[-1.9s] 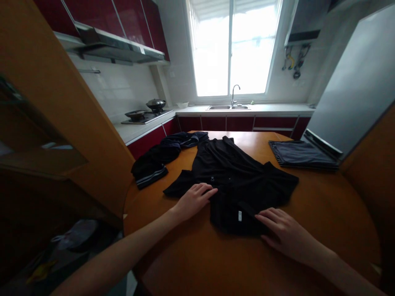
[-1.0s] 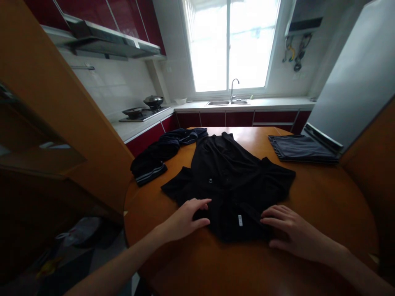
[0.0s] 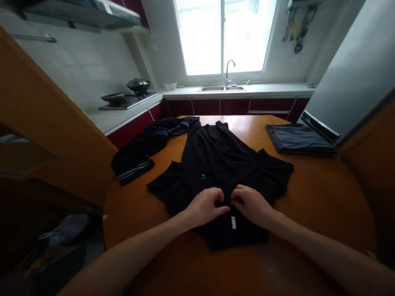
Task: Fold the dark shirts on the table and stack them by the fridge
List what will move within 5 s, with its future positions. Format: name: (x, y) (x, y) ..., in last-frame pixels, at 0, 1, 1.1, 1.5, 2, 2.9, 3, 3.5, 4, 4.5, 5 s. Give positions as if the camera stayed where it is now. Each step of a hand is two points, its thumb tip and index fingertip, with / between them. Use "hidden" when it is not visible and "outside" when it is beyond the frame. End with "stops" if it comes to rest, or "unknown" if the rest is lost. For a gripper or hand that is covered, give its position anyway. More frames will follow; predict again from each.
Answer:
left hand: (227, 208)/(223, 205) (223, 199)/(226, 196) (223, 200)/(226, 196) (225, 202)/(228, 199) (227, 204)/(232, 200) (229, 205)/(232, 201) (228, 206)/(231, 201) (229, 208)/(230, 201) (230, 207)/(235, 196) (230, 206)/(234, 193) (230, 206)/(237, 186)

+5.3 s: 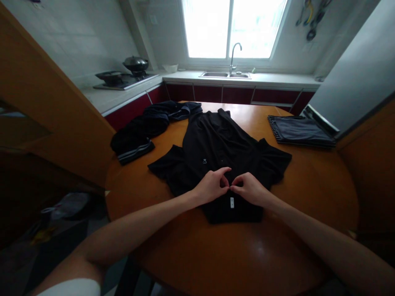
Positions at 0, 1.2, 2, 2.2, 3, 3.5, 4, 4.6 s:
left hand: (228, 188)/(233, 170) (226, 187)/(228, 189) (224, 187)/(227, 189) (225, 182)/(227, 183) (224, 186)/(227, 185) (217, 170)/(219, 172) (217, 199)/(224, 195) (211, 169)/(212, 171)
right hand: (231, 187)/(230, 190) (232, 188)/(230, 190) (229, 189)/(229, 191) (229, 184)/(227, 185) (228, 184)/(225, 185) (241, 171)/(240, 172) (235, 179)/(224, 177) (231, 185)/(224, 178)

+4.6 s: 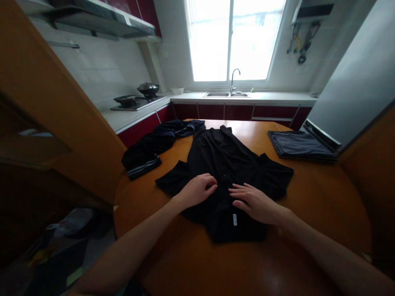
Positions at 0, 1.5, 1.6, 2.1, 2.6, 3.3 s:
black polo shirt: (226, 169) (230, 168) (230, 169) (230, 168) (230, 186) (229, 193)
left hand: (215, 184)/(216, 186) (166, 178)/(167, 171) (168, 181)/(171, 172) (197, 218)/(205, 216) (174, 269)/(184, 273) (183, 199)/(187, 182)
right hand: (235, 200)/(228, 193) (305, 177)/(309, 172) (306, 178)/(310, 172) (276, 221)/(268, 224) (294, 286)/outside (285, 186)/(283, 176)

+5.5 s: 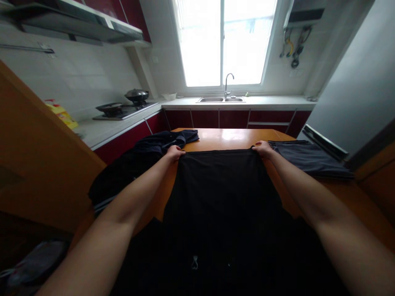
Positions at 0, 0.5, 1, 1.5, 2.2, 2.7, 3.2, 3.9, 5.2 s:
black polo shirt: (226, 224) (223, 218) (223, 210) (225, 205) (225, 205) (225, 205) (226, 210) (226, 217) (231, 254)
left hand: (187, 151)/(182, 150) (184, 148)/(182, 144) (190, 146)/(190, 140) (201, 154)/(198, 149) (182, 175)/(180, 166) (142, 236)/(135, 236) (132, 259)/(125, 256) (122, 265)/(131, 250) outside
right hand: (250, 149)/(253, 146) (251, 142)/(254, 140) (250, 143)/(252, 139) (235, 154)/(238, 148) (243, 172)/(242, 164) (307, 211)/(303, 203) (335, 246)/(341, 244) (338, 245)/(338, 238) outside

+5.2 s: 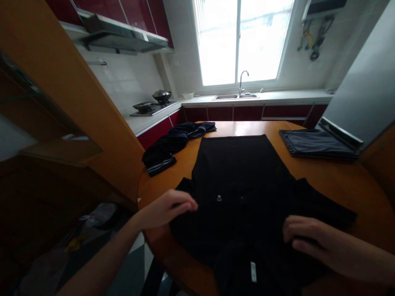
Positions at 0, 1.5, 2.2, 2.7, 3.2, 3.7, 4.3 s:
left hand: (196, 203)/(201, 206) (196, 167)/(190, 155) (213, 149)/(205, 145) (214, 140)/(209, 136) (217, 142)/(214, 138) (229, 162)/(228, 154) (225, 190)/(223, 176)
right hand: (287, 237)/(286, 241) (238, 152)/(239, 148) (240, 147)/(242, 142) (247, 139)/(249, 135) (246, 142)/(247, 137) (240, 159)/(239, 151) (235, 185)/(233, 173)

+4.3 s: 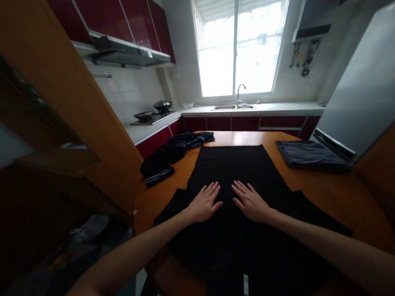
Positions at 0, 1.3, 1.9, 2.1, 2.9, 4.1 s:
left hand: (223, 203)/(221, 188) (222, 292)/(229, 242) outside/(246, 262) (250, 291)/(249, 241) (241, 278)/(249, 244) (208, 187)/(195, 178)
right hand: (233, 198)/(231, 184) (277, 259)/(263, 230) (253, 256)/(238, 225) (240, 228)/(229, 208) (247, 228)/(238, 204) (242, 242)/(230, 217)

